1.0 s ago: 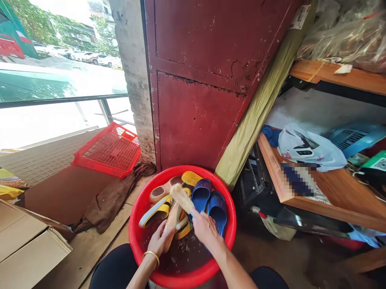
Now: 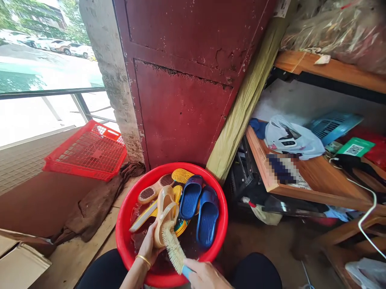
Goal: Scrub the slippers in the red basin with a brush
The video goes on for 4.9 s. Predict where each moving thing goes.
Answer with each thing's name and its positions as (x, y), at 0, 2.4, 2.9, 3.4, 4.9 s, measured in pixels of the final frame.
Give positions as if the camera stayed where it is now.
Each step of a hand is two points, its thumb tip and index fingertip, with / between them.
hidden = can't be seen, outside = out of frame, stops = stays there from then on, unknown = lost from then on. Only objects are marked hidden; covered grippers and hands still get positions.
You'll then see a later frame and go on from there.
scrub brush with blue handle: (176, 252) hidden (170, 215) (183, 220) (193, 213)
beige sandal with brown tread: (165, 215) (165, 225) hidden hidden (174, 226)
left hand: (160, 222)/(166, 224) (168, 231)/(173, 232) unknown

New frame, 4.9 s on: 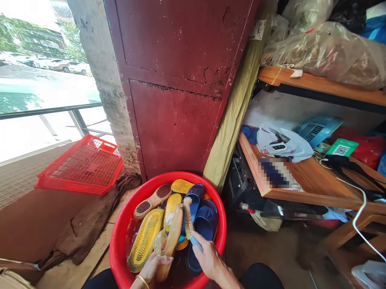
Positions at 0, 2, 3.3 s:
scrub brush with blue handle: (189, 223) (181, 204) (186, 231)
left hand: (169, 259)/(167, 240) (165, 245)/(170, 245) (168, 244)/(164, 237)
right hand: (195, 245)/(191, 229) (189, 229)/(185, 217) (193, 261)/(188, 244)

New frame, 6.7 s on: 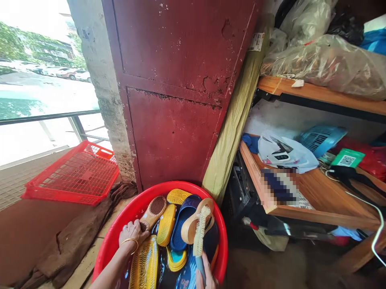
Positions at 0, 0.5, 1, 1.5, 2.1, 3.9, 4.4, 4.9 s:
scrub brush with blue handle: (200, 235) (197, 237) (160, 265) (162, 271) (158, 245) (151, 272) outside (145, 287)
beige sandal with brown tread: (150, 217) (153, 221) (162, 245) (153, 245) (143, 252) (142, 251) (139, 251) (136, 251)
left hand: (146, 231)/(139, 226) (150, 241)/(143, 225) (152, 277)/(151, 253) (146, 274)/(143, 253) (142, 270)/(139, 257) (142, 255)/(144, 254) (135, 251)/(143, 253) (133, 248)/(141, 248)
right hand: (202, 269)/(200, 251) (199, 273)/(198, 253) outside/(168, 275) outside/(172, 287) (176, 274)/(164, 257) outside outside outside

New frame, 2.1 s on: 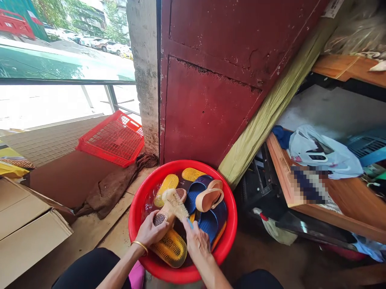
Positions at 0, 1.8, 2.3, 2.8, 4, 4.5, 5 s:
scrub brush with blue handle: (179, 209) (174, 226) (176, 239) (169, 235) hidden (174, 219) (201, 193)
beige sandal with brown tread: (168, 210) (168, 209) (166, 208) (165, 207) (168, 216) (170, 217) (178, 213)
left hand: (166, 223)/(162, 213) (167, 212)/(168, 212) (162, 208)/(167, 212) (161, 205)/(166, 207) (165, 215)/(164, 215) (164, 220)/(161, 213) (173, 232)/(167, 220)
right hand: (192, 234)/(184, 219) (182, 257)/(177, 240) (197, 276)/(190, 257) (194, 265)/(181, 248) unknown

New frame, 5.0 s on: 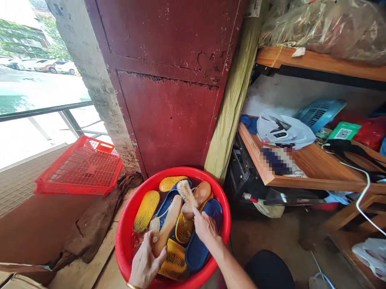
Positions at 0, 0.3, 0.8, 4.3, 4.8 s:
scrub brush with blue handle: (188, 197) (191, 200) (175, 200) (175, 254) (172, 237)
beige sandal with brown tread: (168, 225) (168, 223) (162, 227) hidden (160, 236)
left hand: (165, 246)/(157, 237) (160, 246)/(151, 234) (163, 233)/(150, 215) unknown
right hand: (196, 221)/(190, 210) (196, 219)/(194, 209) (180, 234)/(178, 221) (191, 272)/(181, 273) (178, 247)/(173, 254)

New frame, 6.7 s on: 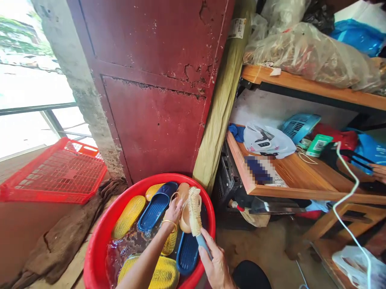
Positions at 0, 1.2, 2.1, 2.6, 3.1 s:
scrub brush with blue handle: (195, 215) (175, 220) (157, 234) (163, 237) (170, 240)
small yellow slipper with cartoon decoration: (129, 217) (132, 219) (140, 252) hidden hidden
right hand: (202, 249)/(199, 229) (183, 248)/(180, 228) (168, 267)/(161, 252) unknown

